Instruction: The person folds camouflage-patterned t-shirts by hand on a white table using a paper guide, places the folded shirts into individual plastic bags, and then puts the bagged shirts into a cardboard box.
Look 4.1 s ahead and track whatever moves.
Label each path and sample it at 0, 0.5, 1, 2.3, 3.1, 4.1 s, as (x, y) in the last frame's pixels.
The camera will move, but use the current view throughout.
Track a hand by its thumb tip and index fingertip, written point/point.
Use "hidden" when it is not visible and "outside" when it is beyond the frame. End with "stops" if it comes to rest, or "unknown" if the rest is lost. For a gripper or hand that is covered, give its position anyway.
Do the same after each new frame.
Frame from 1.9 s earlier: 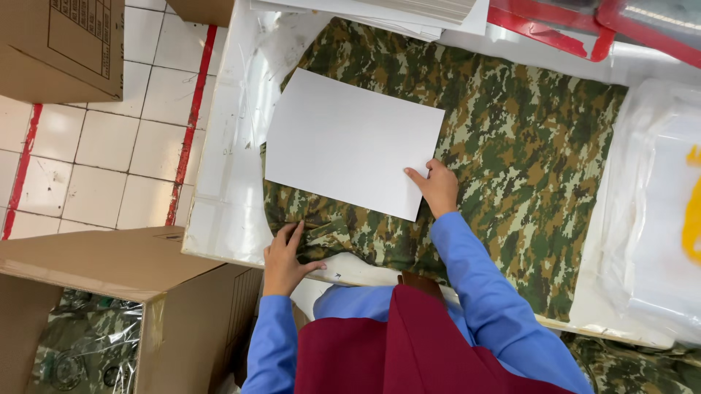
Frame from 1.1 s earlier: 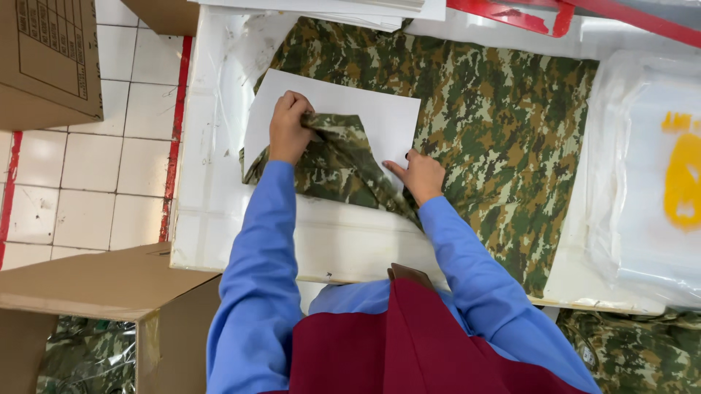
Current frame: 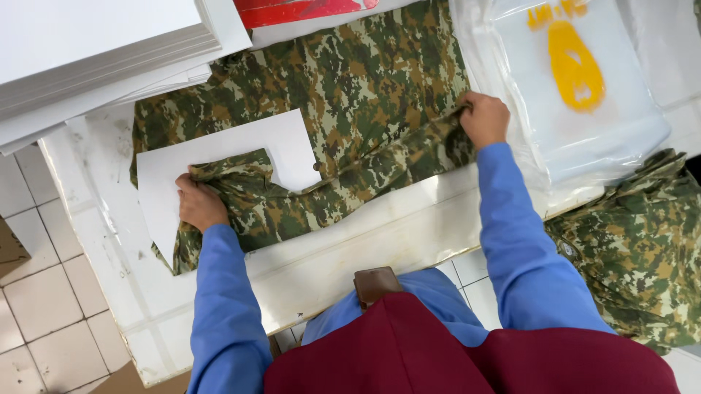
camouflage t-shirt: (334, 137) (318, 125) (329, 137) (381, 183) (369, 191) (373, 188)
left hand: (195, 182)/(185, 174) (198, 193)/(181, 176) (178, 137)/(173, 105) (277, 260)/(263, 245) (225, 202)/(219, 181) (249, 236)/(248, 240)
right hand: (466, 109)/(459, 102) (454, 109)/(456, 94) (444, 94)/(453, 84) (521, 118)/(546, 103) (350, 257)/(339, 247) (251, 258)/(257, 255)

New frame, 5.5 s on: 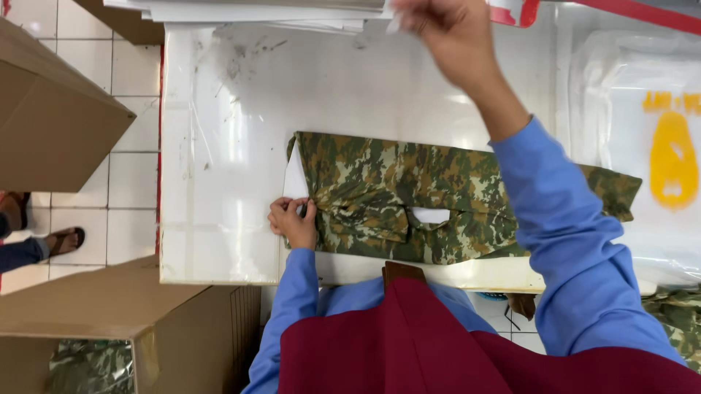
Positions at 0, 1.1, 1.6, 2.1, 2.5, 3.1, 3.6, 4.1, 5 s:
camouflage t-shirt: (444, 197) (449, 191) (454, 192) (453, 196) (452, 198) (388, 200) (358, 190) (327, 178) (389, 125)
white paper guide sheet: (367, 197) (367, 197) (367, 197) (367, 197) (367, 197) (306, 197) (276, 191) (276, 191) (392, 140)
small clear plastic clip: (394, 22) (307, 198) (311, 201) (312, 199) (316, 201) (268, 196) (225, 192) hidden hidden
left hand: (312, 206)/(306, 207) (309, 207)/(306, 211) (312, 207)/(306, 210) (308, 205)/(304, 208) (309, 206)/(305, 210) (244, 201)/(241, 204) (308, 209)/(297, 190) (249, 214)/(241, 205) (338, 179)/(329, 189)
right hand: (369, 80)/(370, 73) (300, 202)/(307, 203) (315, 206)/(312, 205) (303, 191)/(313, 196) (303, 196)/(311, 198) (402, 194)/(391, 177) (506, 182)/(511, 184) (315, 252)/(302, 210) (429, 174)/(434, 178)

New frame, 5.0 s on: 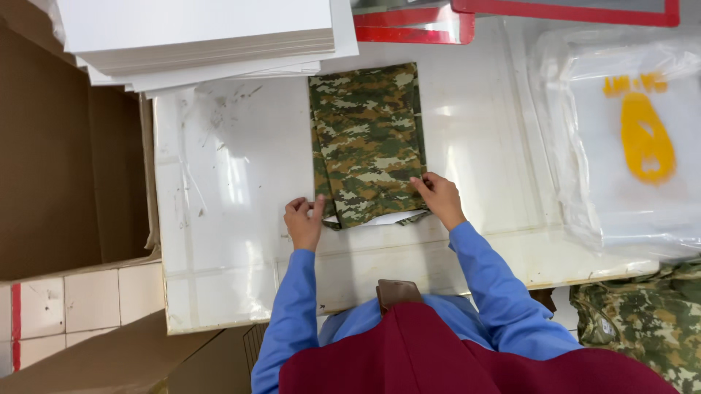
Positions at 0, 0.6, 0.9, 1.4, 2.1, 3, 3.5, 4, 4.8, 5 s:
camouflage t-shirt: (368, 146) (368, 178) (371, 180) (362, 196) (368, 197) stops
white paper guide sheet: (372, 159) (369, 190) (371, 191) (361, 204) (362, 201) hidden hidden hidden hidden hidden
clear plastic bag with yellow logo: (641, 142) (641, 142) (641, 142) (649, 150) (643, 137) (406, 203) (380, 261) (376, 309) (343, 221) (341, 199)
left hand: (326, 203)/(320, 214) (328, 246)/(324, 251) (330, 254)/(324, 251) (327, 271)/(314, 262) (330, 259)/(301, 248) (394, 287)/(381, 264) (357, 336)/(341, 356) (325, 378)/(319, 377) (259, 283)/(227, 256) (316, 296)/(306, 264)
right hand: (412, 185)/(419, 188) (420, 230)/(428, 232) (429, 161)/(432, 157) (588, 188)/(615, 186) (603, 176)/(613, 181) (368, 261)/(369, 259) (348, 350)/(353, 352) outside (468, 212)/(453, 202) (417, 248)/(409, 240)

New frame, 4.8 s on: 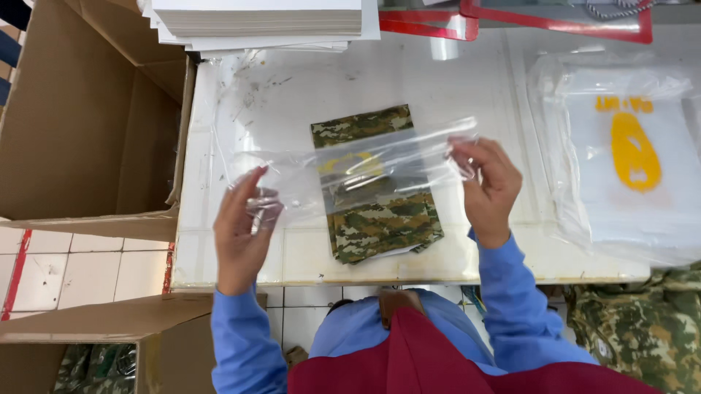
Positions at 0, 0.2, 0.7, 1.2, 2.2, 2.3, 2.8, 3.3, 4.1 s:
camouflage t-shirt: (375, 184) (375, 184) (375, 184) (375, 184) (383, 182) (380, 181) (381, 177) (382, 191) (379, 198)
clear plastic bag with yellow logo: (356, 173) (353, 175) (343, 72) (343, 69) (330, 86) (334, 83) (357, 73) (373, 100) (376, 178)
left hand: (277, 213)/(257, 174) (319, 267)/(313, 236) (299, 128)/(272, 99) (314, 153)/(287, 123) (395, 123)/(400, 112) (405, 116)/(406, 115) (402, 145)/(412, 137) (319, 197)/(329, 169) (343, 260)/(345, 261)
right hand: (464, 165)/(452, 149) (418, 230)/(412, 222) (394, 108)/(403, 82) (402, 110)/(407, 90) (408, 133)/(417, 127) (404, 136)/(412, 126) (417, 145)/(422, 123) (428, 178)/(424, 163) (432, 243)/(442, 253)

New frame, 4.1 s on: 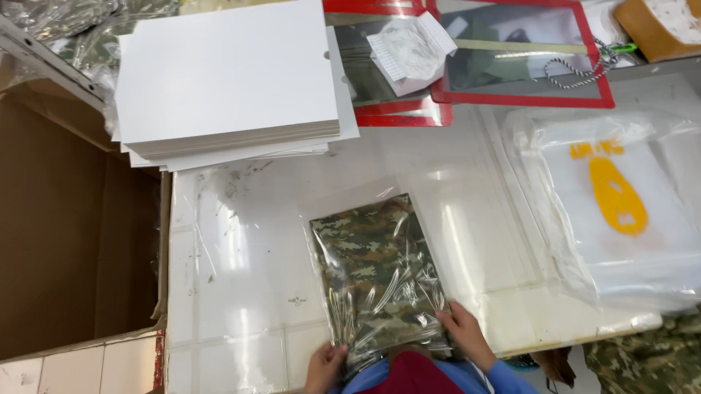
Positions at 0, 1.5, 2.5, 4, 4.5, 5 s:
camouflage t-shirt: (376, 274) (195, 242) hidden (168, 237) stops
clear plastic bag with yellow logo: (372, 268) (198, 252) hidden (167, 246) stops
camouflage t-shirt: (652, 356) (652, 356) (652, 356) outside (410, 312) (385, 272)
left hand: (349, 350)/(351, 349) (208, 354)/(180, 343) unknown
right hand: (439, 317)/(451, 327) (345, 360)/(333, 343) (570, 364)/(573, 352) outside (615, 222)/(597, 209) (426, 265)/(441, 241)

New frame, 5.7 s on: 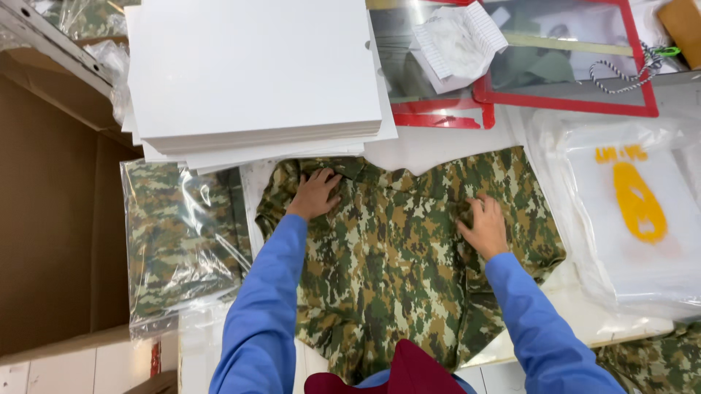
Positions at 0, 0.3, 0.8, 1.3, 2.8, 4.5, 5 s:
camouflage t-shirt: (400, 252) (385, 247) (391, 233) (402, 237) (415, 251) (398, 248) (399, 298)
white paper guide sheet: (257, 60) (257, 60) (257, 60) (257, 60) (254, 65) (562, 278) (681, 260)
left hand: (345, 201)/(344, 178) (337, 169)/(318, 163) (331, 228)/(319, 200) (341, 361)/(347, 325) (372, 121)/(383, 87) (324, 382)/(318, 389) outside
right hand: (453, 222)/(465, 204) (428, 199)/(444, 149) (430, 236)/(425, 212) (571, 322)/(589, 308) (522, 302)/(531, 282) (557, 335)/(586, 346) outside

